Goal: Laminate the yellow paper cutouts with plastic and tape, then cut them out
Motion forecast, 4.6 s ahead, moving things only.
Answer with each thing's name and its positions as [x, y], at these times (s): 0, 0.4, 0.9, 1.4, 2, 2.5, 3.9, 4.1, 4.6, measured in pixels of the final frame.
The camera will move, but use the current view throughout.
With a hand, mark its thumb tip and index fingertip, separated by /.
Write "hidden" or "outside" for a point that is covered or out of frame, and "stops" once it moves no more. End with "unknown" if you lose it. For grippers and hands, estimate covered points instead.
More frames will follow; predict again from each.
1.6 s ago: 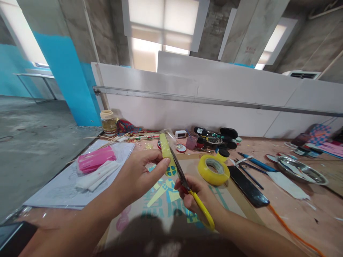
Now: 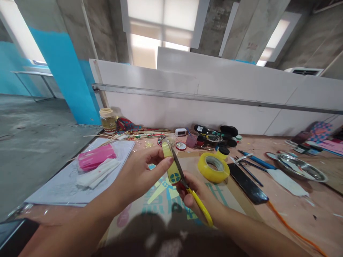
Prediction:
red and yellow scissors: [185, 184] [186, 183] [188, 179] [194, 170] [195, 165] [191, 164] [183, 178] [184, 172] [188, 165]
yellow paper strip with clover cutout: [171, 163] [173, 161] [169, 159] [172, 159] [171, 172] [169, 167] [173, 182] [174, 179] [177, 171]
left hand: [170, 158]/[166, 169] [173, 158]/[173, 169] [168, 153]/[167, 164] [170, 155]/[170, 165] [174, 165]/[172, 172] [171, 162]/[165, 171] [175, 158]/[172, 162] [160, 145]/[157, 151] unknown
right hand: [182, 200]/[172, 187] [185, 196]/[174, 186] [190, 191]/[176, 183] [191, 177]/[183, 172] [184, 173]/[184, 166] [179, 172]/[181, 163] [172, 184]/[175, 176] [174, 180]/[177, 171] [176, 171]/[180, 164]

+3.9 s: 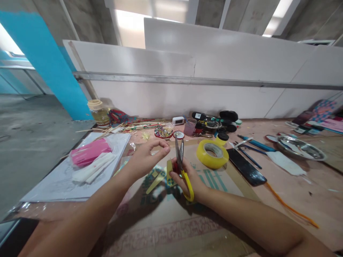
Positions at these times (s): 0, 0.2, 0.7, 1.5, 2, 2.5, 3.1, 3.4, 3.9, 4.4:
red and yellow scissors: [181, 167] [182, 162] [186, 154] [194, 150] [178, 134] [193, 128] [165, 157] [166, 157] [167, 155] [168, 155]
yellow paper strip with clover cutout: [170, 172] [171, 169] [174, 161] [178, 159] [153, 143] [153, 137] [142, 132] [149, 135] [152, 136] [153, 138]
left hand: [170, 148]/[168, 152] [153, 136]/[151, 142] unknown
right hand: [169, 174]/[172, 166] [171, 170]/[174, 161] [173, 161]/[177, 154] [177, 159]/[180, 149] [169, 145]/[165, 135] [178, 138]/[177, 130] [162, 169]/[152, 158] [162, 170]/[149, 155] [161, 171]/[148, 149] [163, 168]/[153, 156]

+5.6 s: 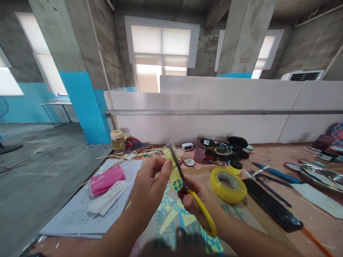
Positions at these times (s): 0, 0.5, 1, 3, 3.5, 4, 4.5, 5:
red and yellow scissors: [186, 186] [186, 186] [186, 187] hidden [193, 162] [186, 168] [177, 177] [174, 182]
yellow paper strip with clover cutout: [174, 171] [173, 172] [173, 172] [181, 175] [174, 185] [168, 193] [163, 200] [161, 203]
left hand: [167, 162]/[165, 172] [167, 162]/[165, 173] [167, 162]/[166, 171] [180, 177]/[178, 169] [169, 163]/[164, 147] [164, 158]/[164, 158] [155, 157]/[154, 158] [160, 164]/[159, 158]

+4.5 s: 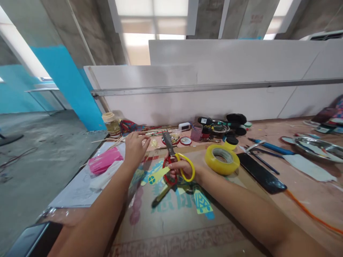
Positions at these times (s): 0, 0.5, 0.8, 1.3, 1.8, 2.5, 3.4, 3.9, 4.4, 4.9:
red and yellow scissors: [172, 155] [170, 159] [175, 148] [198, 141] [185, 158] [184, 161] [184, 162] [188, 162] [191, 153] [190, 146]
yellow paper strip with clover cutout: [158, 175] [157, 178] [158, 168] [179, 148] [155, 142] [161, 147] [161, 145] [159, 146] [157, 145] [176, 157]
left hand: [149, 138]/[149, 138] [157, 144]/[156, 138] [155, 133]/[156, 137] [176, 151]/[178, 158] [162, 139]/[164, 149] [168, 142]/[168, 155] [166, 144]/[167, 155] [161, 145]/[162, 157] [162, 144]/[165, 150] [188, 147]/[180, 150]
right hand: [168, 167]/[165, 159] [165, 172]/[163, 163] [168, 162]/[169, 153] [182, 151]/[184, 143] [181, 175]/[174, 161] [180, 178]/[173, 163] [184, 178]/[172, 165] [186, 181]/[176, 163] [181, 165]/[181, 156] [178, 154]/[179, 142]

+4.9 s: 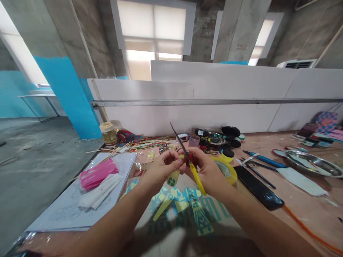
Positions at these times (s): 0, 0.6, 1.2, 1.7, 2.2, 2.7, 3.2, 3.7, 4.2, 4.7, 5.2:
red and yellow scissors: [189, 160] [185, 156] [184, 160] [182, 162] [199, 147] [210, 146] [214, 146] [232, 140] [232, 144] [204, 150] [184, 152]
yellow paper strip with clover cutout: [175, 171] hidden hidden hidden hidden [197, 158] [200, 157] [215, 149] [221, 152] [197, 163] [159, 155]
left hand: [188, 161]/[180, 163] [160, 156]/[165, 147] [160, 157]/[164, 157] [159, 151]/[160, 155] [151, 146]/[150, 150] [161, 149]/[160, 145] [162, 148]/[161, 149] [154, 149]/[157, 146] [152, 160]/[150, 155] [176, 157]/[176, 160] [157, 158]/[153, 162]
right hand: [178, 168]/[178, 156] [199, 159]/[183, 150] [198, 160]/[182, 154] [195, 161]/[179, 156] [204, 154]/[194, 144] [198, 158]/[197, 148] [200, 156]/[199, 144] [214, 148]/[214, 137] [216, 151]/[215, 139] [194, 162]/[191, 149] [184, 159]/[181, 148]

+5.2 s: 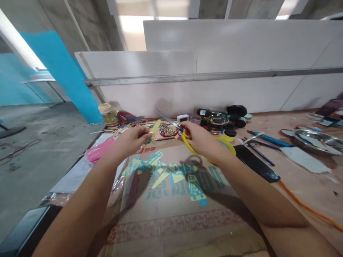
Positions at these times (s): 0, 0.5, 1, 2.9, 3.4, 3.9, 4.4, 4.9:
red and yellow scissors: [181, 130] [180, 144] [167, 141] stops
yellow paper strip with clover cutout: [153, 131] [143, 136] [130, 133] [172, 179] stops
yellow paper strip with clover cutout: [161, 178] [161, 178] [161, 178] [161, 178] [162, 175] [139, 133] [161, 162] [166, 164]
translucent plastic sheet: [180, 196] [180, 196] [180, 196] hidden hidden [161, 193] [173, 198] [173, 198]
left hand: [153, 135]/[150, 140] [144, 138]/[142, 144] [131, 136]/[133, 137] [161, 182]/[171, 168] [164, 178]/[167, 172] [139, 141]/[137, 144] [163, 159]/[154, 168] [172, 185]/[165, 167]
right hand: [181, 137]/[178, 127] [182, 145]/[178, 141] [156, 157]/[157, 151] unknown

